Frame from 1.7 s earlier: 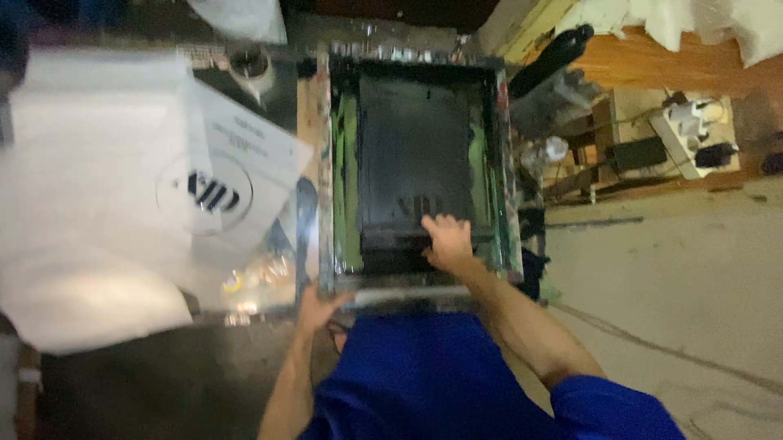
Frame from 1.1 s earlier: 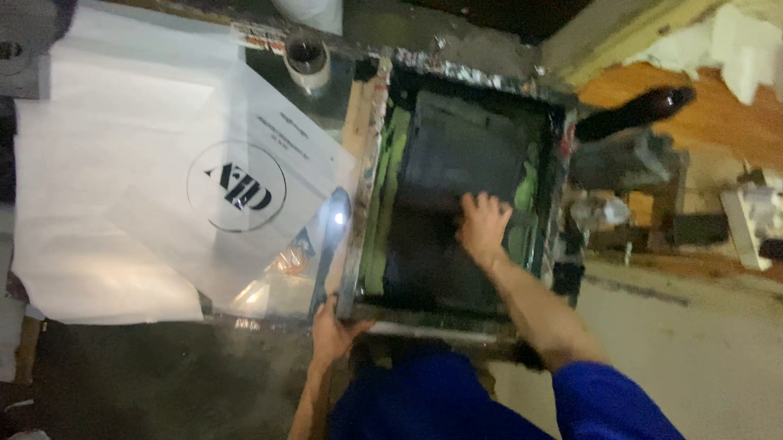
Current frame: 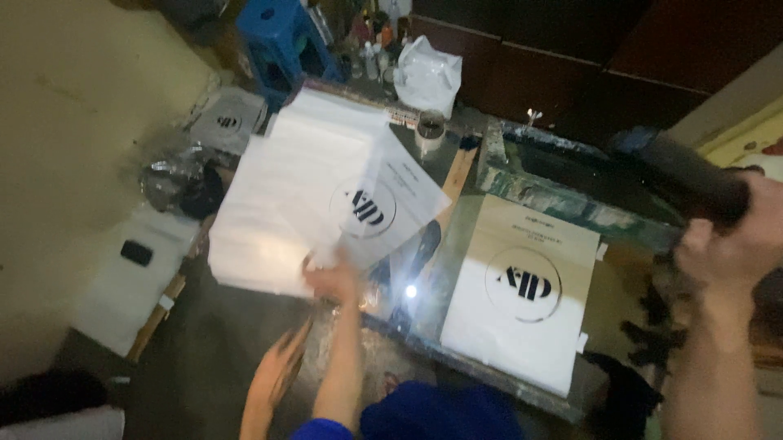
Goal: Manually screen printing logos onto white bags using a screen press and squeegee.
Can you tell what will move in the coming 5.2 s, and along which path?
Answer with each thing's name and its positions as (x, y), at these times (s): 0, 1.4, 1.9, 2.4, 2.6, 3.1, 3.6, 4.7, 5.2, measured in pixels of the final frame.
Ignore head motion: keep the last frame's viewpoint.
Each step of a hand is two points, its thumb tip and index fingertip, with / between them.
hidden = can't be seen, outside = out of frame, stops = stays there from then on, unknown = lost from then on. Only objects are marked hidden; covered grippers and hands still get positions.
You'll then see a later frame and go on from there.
ink-stained screen printing frame: (587, 189) hidden (625, 227) (545, 254) (545, 246) (540, 237) (544, 231) (645, 202) (666, 45)
black squeegee: (685, 177) hidden (616, 242) (571, 189) (573, 175) (532, 299) (553, 214) (668, 202) hidden
white plastic bag: (524, 291) (519, 266) (425, 200) (425, 200) hidden hidden hidden hidden hidden
white plastic bag: hidden (560, 309) (560, 309) hidden hidden hidden hidden (532, 296) (535, 257)
left hand: (347, 241)/(322, 248) (414, 277)/(411, 275) (426, 282)/(420, 270) (455, 326)/(438, 305) (454, 323)/(431, 300) (443, 323)/(420, 295) (462, 312)/(428, 292) (478, 253)/(473, 245) (474, 289)/(471, 290)

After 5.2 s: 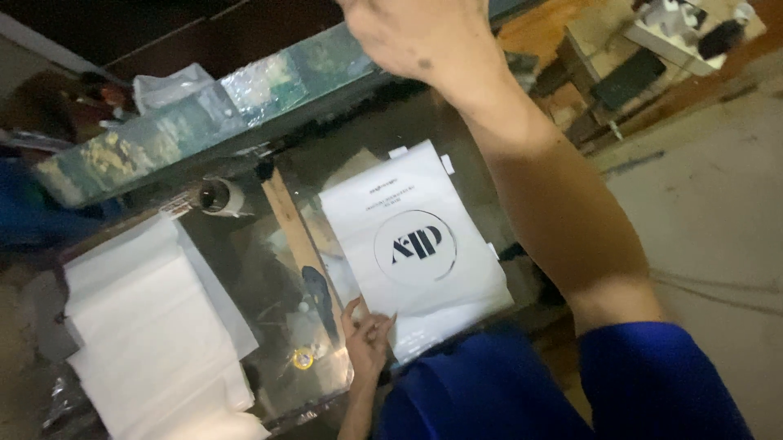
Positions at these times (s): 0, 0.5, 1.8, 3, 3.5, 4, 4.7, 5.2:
ink-stained screen printing frame: (281, 79) hidden (408, 226) (325, 66) (392, 234) (396, 231) (408, 228) (409, 238)
black squeegee: hidden hidden (388, 184) hidden (405, 193) (434, 288) (369, 147) (433, 303)
white plastic bag: (414, 244) (273, 338) (231, 375) hidden hidden hidden hidden hidden
white plastic bag: hidden (427, 254) hidden (404, 258) (246, 383) outside outside hidden
left hand: (391, 324)/(390, 327) (209, 388)/(190, 381) (361, 372)/(366, 356) (377, 331)/(370, 335) (229, 354)/(199, 369) (388, 363)/(366, 364) (363, 365)/(356, 363) (346, 374)/(346, 351)

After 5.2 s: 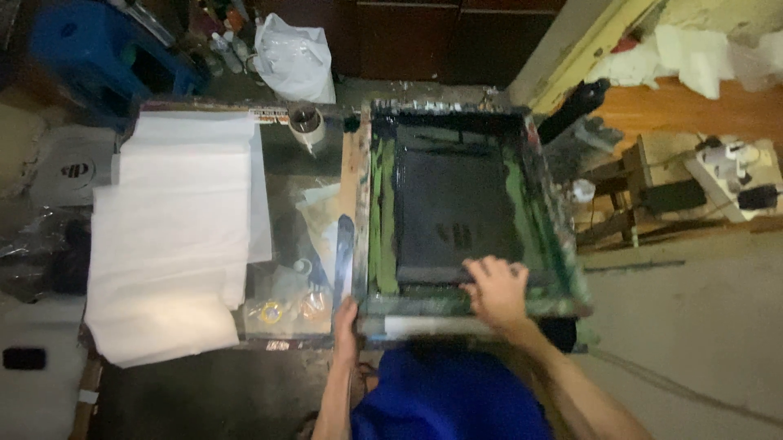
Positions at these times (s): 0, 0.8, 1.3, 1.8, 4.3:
ink-stained screen printing frame: (465, 214) (493, 179) (523, 140) (449, 208) (525, 49)
black squeegee: (462, 275) (505, 186) (553, 83) (455, 267) (611, 8)
white plastic bag: hidden (475, 185) (285, 245) (298, 317) (298, 317)
white plastic bag: hidden hidden (473, 257) hidden (311, 227)
left hand: (352, 306)/(355, 292) (396, 293)/(387, 290) (205, 259)/(198, 237) (387, 317)/(360, 311) (232, 271)/(229, 252)

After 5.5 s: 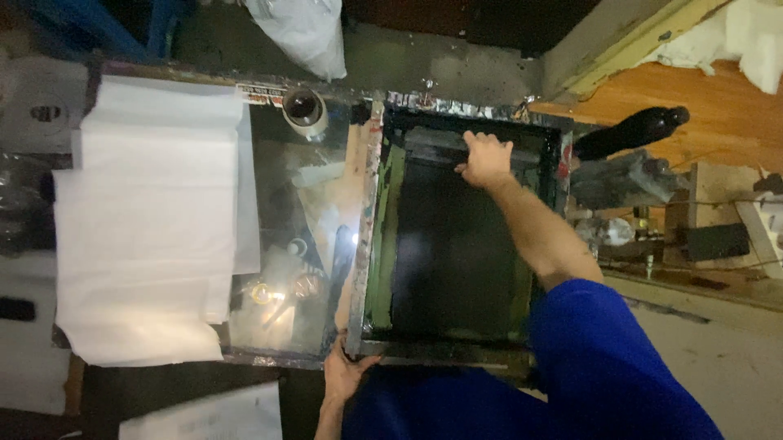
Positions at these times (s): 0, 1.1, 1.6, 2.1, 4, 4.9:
ink-stained screen printing frame: (459, 232) hidden hidden (612, 212) hidden (461, 243)
black squeegee: (471, 153) hidden hidden (691, 172) hidden (467, 179)
white plastic bag: hidden (450, 287) (458, 275) (320, 268) (263, 237) (263, 237)
left hand: (376, 356)/(347, 328) (394, 332)/(389, 321) (412, 319)/(400, 317) (241, 268)/(234, 259) (382, 318)/(363, 307) (344, 339)/(348, 329)

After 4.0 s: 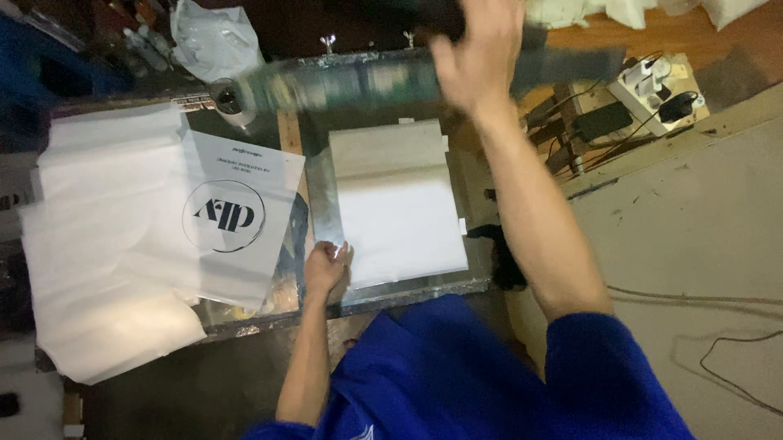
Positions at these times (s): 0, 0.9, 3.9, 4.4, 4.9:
ink-stained screen printing frame: hidden (402, 173) hidden (433, 66) (401, 177)
black squeegee: hidden (392, 124) hidden outside (408, 175)
white plastic bag: (398, 204) hidden (368, 187) (204, 247) (186, 107)
left hand: (348, 244)/(332, 246) (321, 274)/(327, 276) (326, 252)/(325, 257) (179, 281)/(143, 291) (354, 294)/(338, 286)

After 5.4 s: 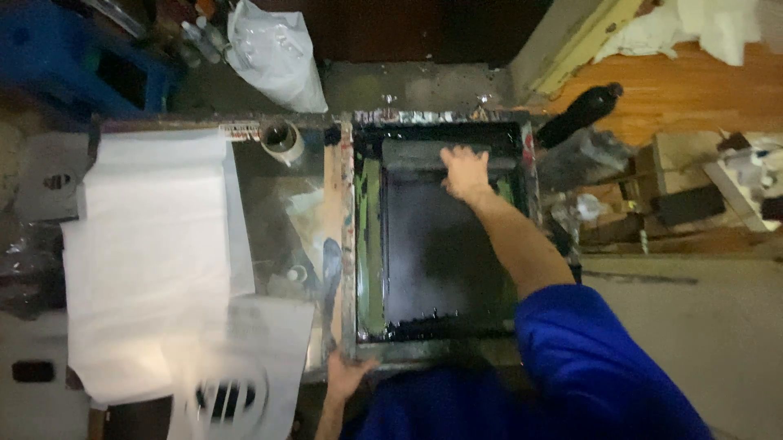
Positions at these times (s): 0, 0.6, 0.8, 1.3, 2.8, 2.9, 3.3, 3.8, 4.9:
ink-stained screen printing frame: (440, 238) (438, 243) (433, 229) (433, 220) hidden (511, 130) (455, 257) (437, 227) (453, 253)
black squeegee: (447, 159) (450, 315) (444, 272) (442, 174) hidden (621, 96) (470, 311) (444, 305) (478, 313)
white plastic bag: hidden hidden hidden hidden (348, 274) (302, 277) (267, 257) stops
left hand: (380, 362)/(362, 335) (379, 362)/(345, 347) (381, 355)/(346, 343) (371, 351)/(340, 334) (266, 305)/(268, 291) (218, 305)/(222, 289) (362, 354)/(340, 320) (372, 354)/(343, 336) (334, 352)/(321, 307)
right hand: (446, 187)/(444, 158) (451, 327)/(449, 298) (447, 283)/(444, 258) (443, 200)/(441, 170) unknown

